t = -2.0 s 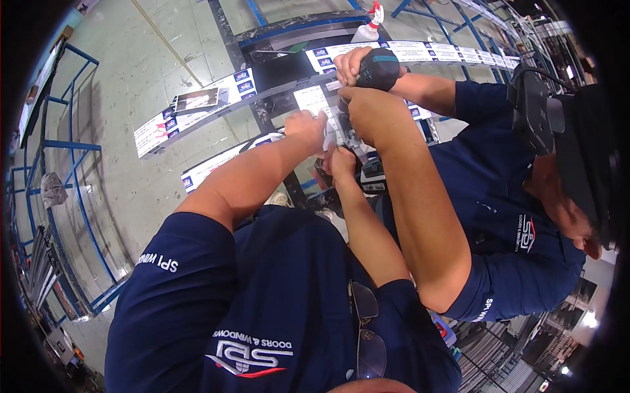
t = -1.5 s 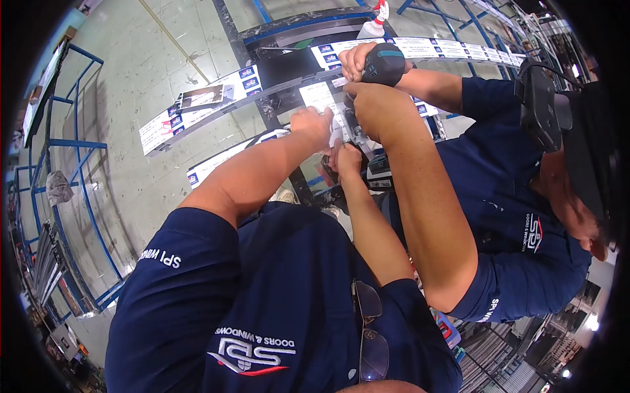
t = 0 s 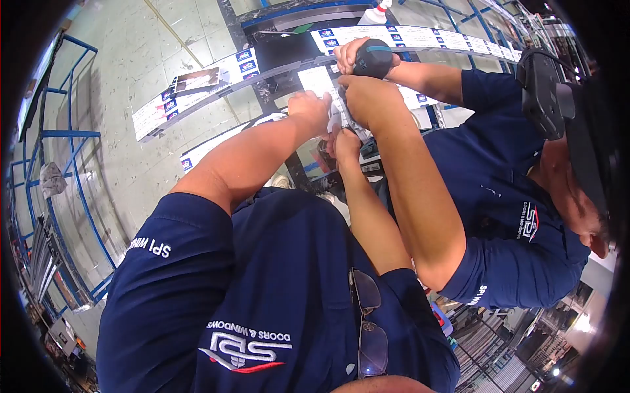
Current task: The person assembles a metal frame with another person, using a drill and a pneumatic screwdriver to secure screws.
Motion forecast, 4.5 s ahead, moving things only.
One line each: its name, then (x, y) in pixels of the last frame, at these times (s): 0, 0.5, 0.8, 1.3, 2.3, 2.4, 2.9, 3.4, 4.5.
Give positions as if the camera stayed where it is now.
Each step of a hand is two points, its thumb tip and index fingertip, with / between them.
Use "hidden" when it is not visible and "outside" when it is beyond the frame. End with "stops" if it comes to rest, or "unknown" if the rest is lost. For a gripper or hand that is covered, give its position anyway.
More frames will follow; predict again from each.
yellow tape measure: hidden hidden hidden hidden (242, 146) (248, 144) (314, 123) (319, 115) (321, 118)

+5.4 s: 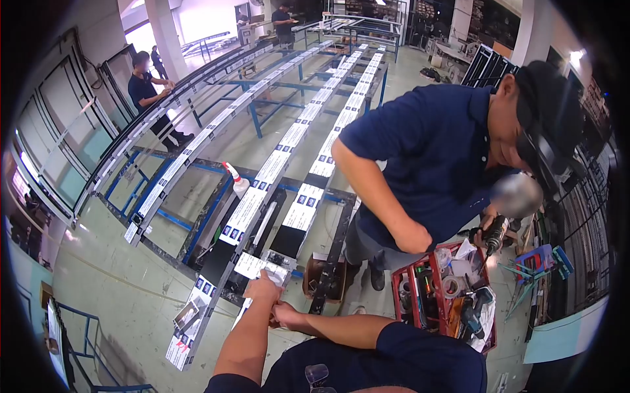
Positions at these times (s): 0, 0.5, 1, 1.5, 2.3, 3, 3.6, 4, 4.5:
yellow tape measure: (275, 315) (308, 312) (327, 314) (357, 322) (426, 361) hidden hidden hidden hidden
right hand: (264, 306)/(261, 309) (310, 319)/(302, 308) (328, 317)/(323, 310) (355, 329)/(351, 319) (426, 364)/(425, 358) (288, 281)/(278, 276) (328, 336)/(324, 332) (350, 342)/(345, 339) (297, 291)/(291, 290)

